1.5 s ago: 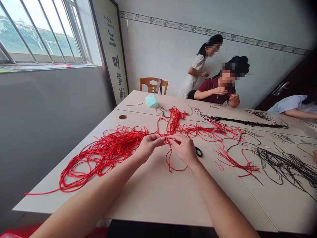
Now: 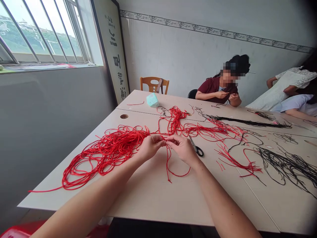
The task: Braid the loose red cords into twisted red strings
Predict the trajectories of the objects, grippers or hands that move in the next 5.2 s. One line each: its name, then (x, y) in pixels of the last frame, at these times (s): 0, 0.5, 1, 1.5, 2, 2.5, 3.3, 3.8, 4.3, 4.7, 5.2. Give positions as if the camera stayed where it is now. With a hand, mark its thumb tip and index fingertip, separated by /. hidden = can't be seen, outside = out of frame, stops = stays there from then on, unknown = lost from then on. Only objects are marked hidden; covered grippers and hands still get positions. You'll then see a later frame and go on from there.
red cord with knotted ends: (167, 146) (170, 145) (172, 145) (170, 143) (170, 146) (172, 147) (160, 139) (160, 142) (168, 144) (169, 146) (172, 144)
left hand: (167, 142)/(167, 144) (169, 143)/(169, 146) (169, 144)/(169, 147) (166, 137)/(166, 140) (167, 139)/(168, 141) (170, 144)/(170, 146) (160, 134)/(160, 135) (159, 133)/(159, 136) (167, 139)/(165, 143) (171, 143)/(167, 145) (170, 140)/(164, 143)
right hand: (167, 142)/(165, 140) (172, 137)/(173, 137) (175, 135)/(177, 135) (174, 133)/(173, 132) (169, 138)/(168, 137) (170, 137)/(170, 136) (159, 142)/(159, 142) (158, 150)/(158, 152) (168, 138)/(167, 140) (170, 136)/(171, 139) (173, 134)/(174, 138)

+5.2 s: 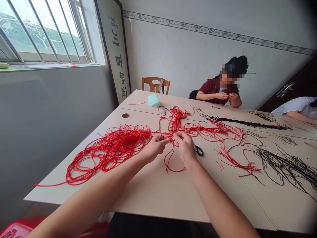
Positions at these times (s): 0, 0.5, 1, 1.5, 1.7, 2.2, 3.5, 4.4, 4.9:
red cord with knotted ends: (172, 143) (170, 143) (168, 141) (167, 141) (167, 142) (171, 141) (162, 139) (167, 139) (170, 145)
left hand: (171, 139)/(165, 142) (168, 141)/(165, 141) (166, 135)/(165, 138) (166, 136)/(163, 138) (167, 138)/(166, 140) (166, 137)/(169, 137) (162, 132)/(161, 135) (166, 136)/(164, 138) (167, 139)/(170, 137)

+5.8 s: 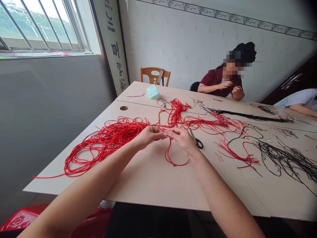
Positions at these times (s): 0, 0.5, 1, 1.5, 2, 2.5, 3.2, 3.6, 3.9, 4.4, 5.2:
left hand: (168, 135)/(164, 138) (168, 135)/(165, 139) (166, 133)/(166, 135) (164, 134)/(163, 136) (162, 124)/(163, 125) (165, 129)/(164, 132) (168, 131)/(165, 134) (166, 133)/(164, 135) (166, 131)/(163, 135) (165, 133)/(165, 131) (165, 134)/(164, 131)
right hand: (167, 131)/(165, 133) (168, 132)/(168, 132) (171, 130)/(170, 130) (179, 124)/(179, 126) (178, 125)/(179, 126) (166, 134)/(170, 129) (167, 133)/(165, 134) (169, 136)/(168, 138) (174, 134)/(172, 135) (175, 132)/(173, 133) (173, 132)/(170, 131)

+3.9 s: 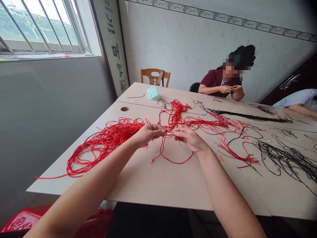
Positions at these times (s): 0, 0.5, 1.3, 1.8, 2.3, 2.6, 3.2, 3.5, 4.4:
left hand: (166, 132)/(164, 135) (166, 133)/(166, 131) (166, 134)/(165, 131) (169, 138)/(166, 137) (171, 139)/(166, 138) (169, 136)/(166, 138) (167, 134)/(165, 135) (167, 133)/(166, 135) (166, 137)/(167, 136)
right hand: (174, 134)/(173, 135) (175, 133)/(174, 134) (174, 132)/(171, 132) (173, 131)/(170, 130) (168, 134)/(168, 135) (168, 134)/(168, 135) (166, 136)/(166, 135) (168, 134)/(168, 133) (169, 134)/(169, 134)

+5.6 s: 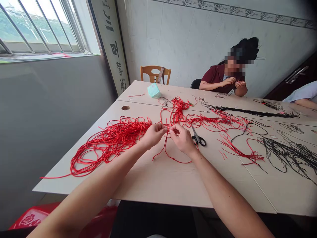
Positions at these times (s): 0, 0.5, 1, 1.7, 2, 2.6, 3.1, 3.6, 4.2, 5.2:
left hand: (170, 129)/(166, 133) (169, 130)/(168, 134) (168, 131)/(168, 133) (167, 129)/(166, 129) (167, 128)/(166, 129) (168, 127)/(164, 127) (169, 129)/(166, 129) (169, 129)/(167, 130) stops

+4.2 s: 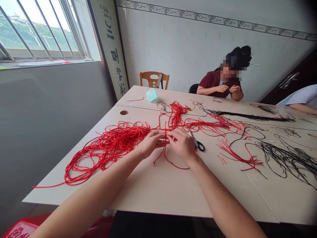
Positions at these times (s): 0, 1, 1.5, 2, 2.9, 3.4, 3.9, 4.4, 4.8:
right hand: (170, 136)/(167, 136) (169, 139)/(167, 139) (168, 136)/(168, 137) (167, 135)/(169, 135) (169, 134)/(173, 135) (166, 137)/(169, 137) (172, 133)/(175, 134) (165, 137)/(168, 137) (163, 140)/(165, 141)

